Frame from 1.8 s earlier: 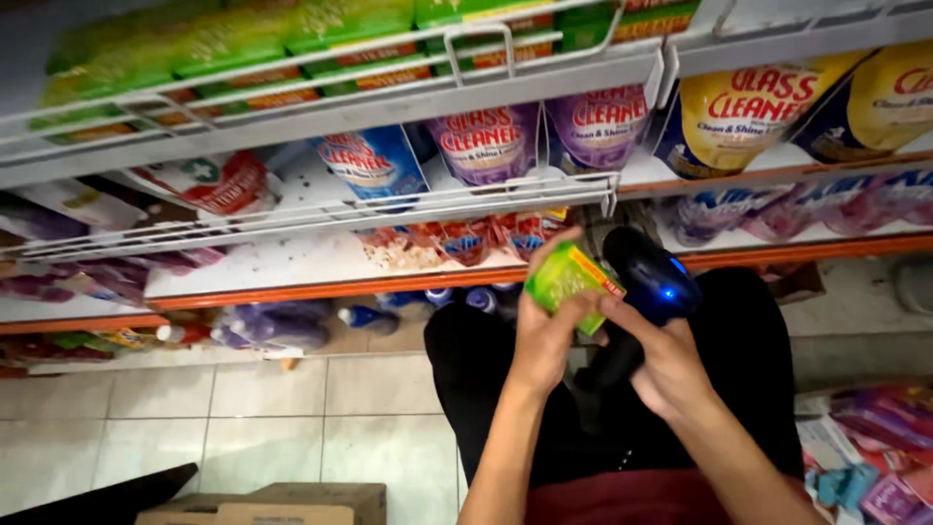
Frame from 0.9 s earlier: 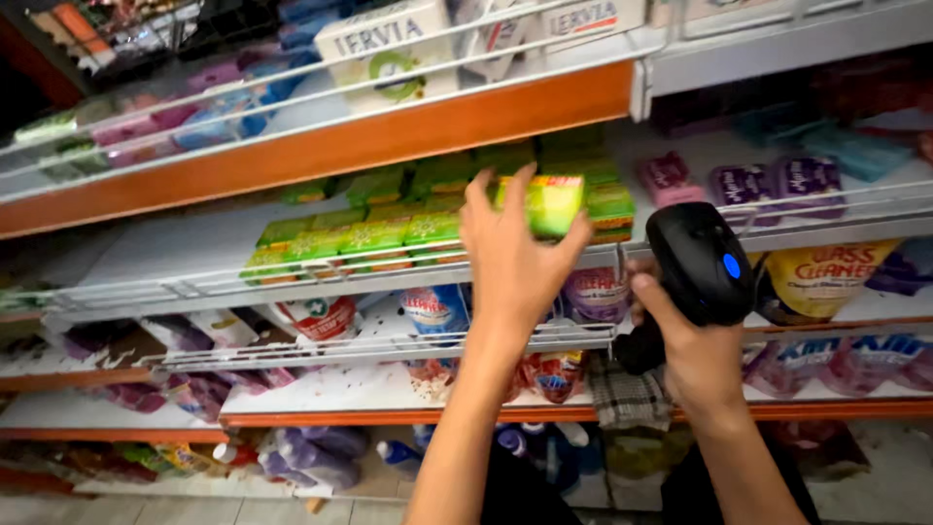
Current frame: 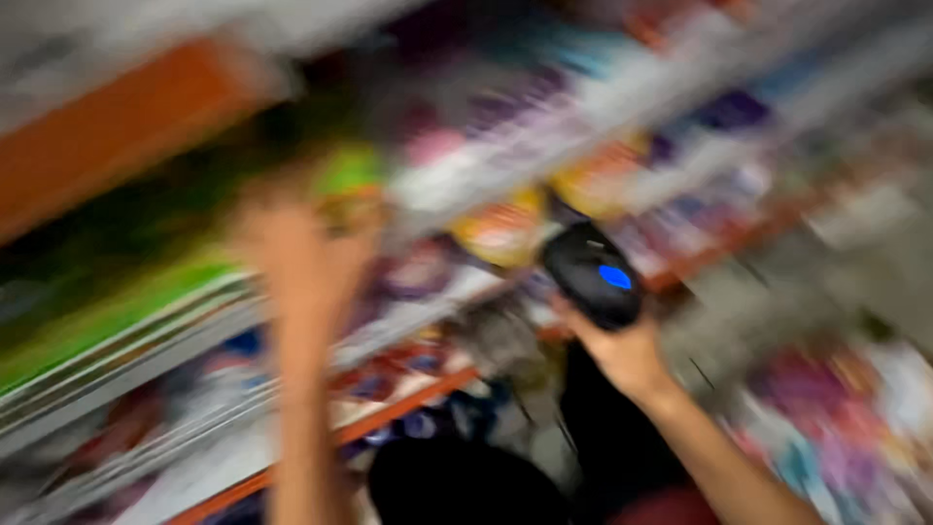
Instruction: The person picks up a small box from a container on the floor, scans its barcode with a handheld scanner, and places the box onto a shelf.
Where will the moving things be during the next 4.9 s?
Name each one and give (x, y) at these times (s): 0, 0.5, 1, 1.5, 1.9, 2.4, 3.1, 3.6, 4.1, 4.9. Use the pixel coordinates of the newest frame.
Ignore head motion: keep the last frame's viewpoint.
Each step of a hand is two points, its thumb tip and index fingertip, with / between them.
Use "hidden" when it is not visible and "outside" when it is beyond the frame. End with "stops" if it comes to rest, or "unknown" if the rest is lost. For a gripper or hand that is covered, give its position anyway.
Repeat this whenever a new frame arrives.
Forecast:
black handheld barcode scanner: (592, 274) (753, 295) (834, 306) (868, 270) (866, 268) (859, 276) (868, 278) (884, 274) (875, 292) (723, 339)
small green soap box: hidden (820, 252) (820, 252) (820, 252) hidden hidden (849, 261) (857, 258) (842, 272) (647, 300)
left hand: (374, 206)/(312, 153) (707, 265)/(695, 250) (750, 290)/(739, 278) (744, 275)/(738, 272) (739, 280)/(731, 296) (752, 301)/(736, 298) (750, 270)/(750, 289) (744, 269)/(749, 287) (737, 269)/(744, 282) (639, 291)/(661, 275)
right hand: (561, 306)/(563, 283) (719, 310)/(747, 288) (804, 310)/(813, 308) (840, 270)/(845, 283) (840, 264)/(866, 276) (831, 275)/(865, 289) (841, 269)/(867, 285) (874, 252)/(895, 276) (843, 283)/(866, 297) (715, 364)/(725, 318)

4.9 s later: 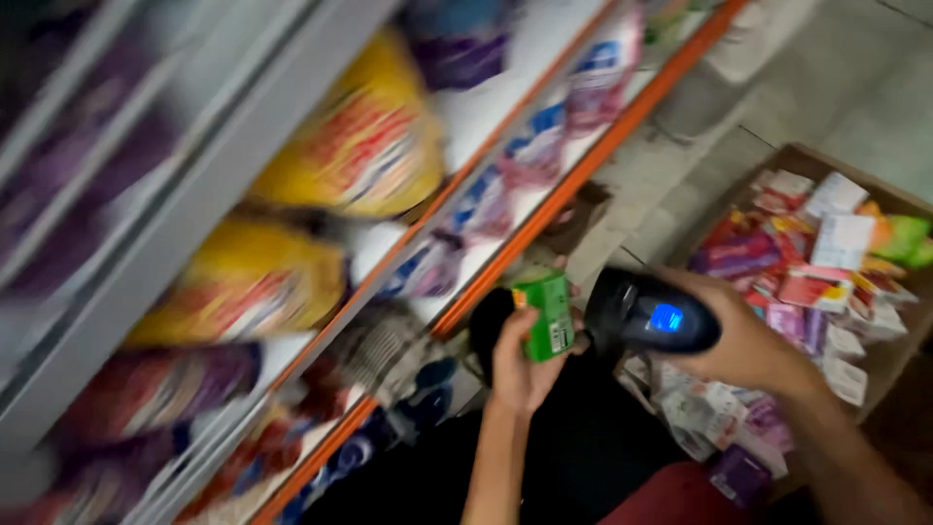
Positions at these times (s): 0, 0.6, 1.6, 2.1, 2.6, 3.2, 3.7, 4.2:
black handheld barcode scanner: (652, 314) (572, 369) (201, 491) (277, 425) (549, 233) (818, 216) (822, 198) (867, 192)
small green soap box: (544, 316) (349, 459) outside outside hidden hidden hidden hidden
left hand: (531, 309)/(560, 262) (414, 396)/(437, 342) outside outside (531, 369)/(501, 297) (743, 241)/(753, 224) (715, 252)/(714, 240) (714, 247)/(715, 239)
right hand: (647, 348)/(649, 285) (626, 394)/(554, 325) outside/(157, 471) (325, 449)/(238, 384) (517, 274)/(543, 235) (799, 236)/(816, 231) (801, 211)/(818, 201) (834, 210)/(855, 206)

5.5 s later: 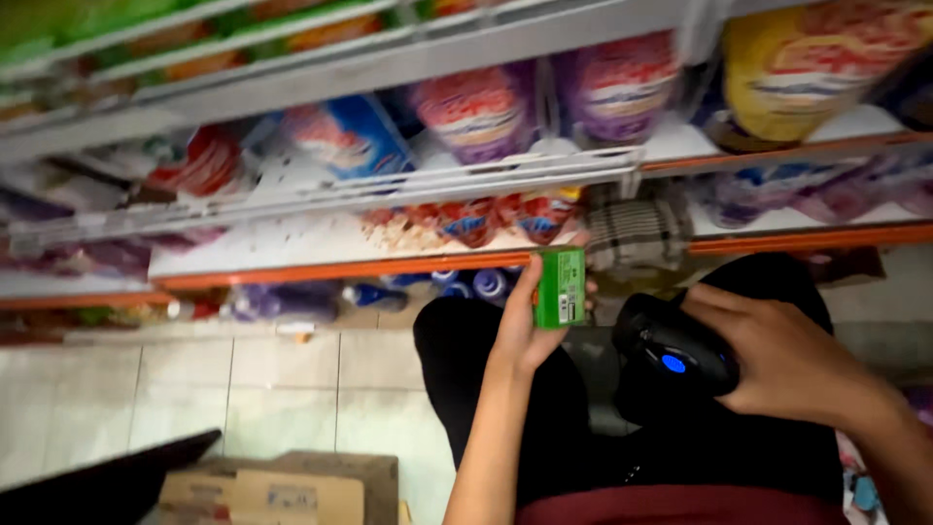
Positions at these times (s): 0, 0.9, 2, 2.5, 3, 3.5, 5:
black handheld barcode scanner: (674, 347) (633, 261) (755, 133) (709, 147) (706, 153) (725, 157) outside
small green soap box: (561, 287) (543, 323) hidden hidden hidden hidden hidden
left hand: (533, 257)/(576, 241) (589, 356)/(570, 261) (341, 33)/outside (354, 25)/outside (402, 25)/outside (323, 59)/outside outside
right hand: (703, 380)/(677, 322) (588, 309)/(595, 247) (652, 174)/(651, 120) (624, 191)/(624, 138) (622, 190)/(628, 155) (639, 198)/(643, 167) outside

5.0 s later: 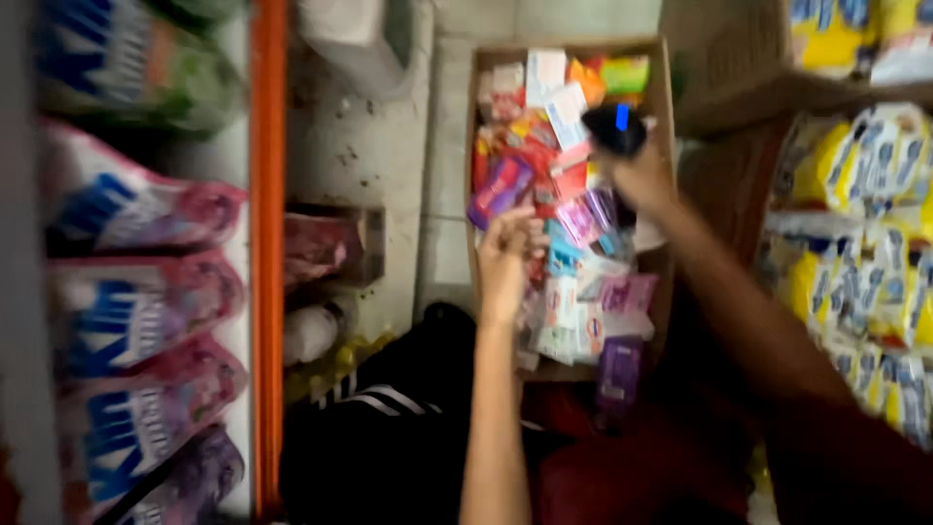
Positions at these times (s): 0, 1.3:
black handheld barcode scanner: (615, 128) (607, 236)
small green soap box: (624, 74) (548, 238)
left hand: (525, 221)/(532, 207) (562, 286)/(516, 219)
right hand: (596, 158)/(598, 145) (592, 273)/(589, 258)

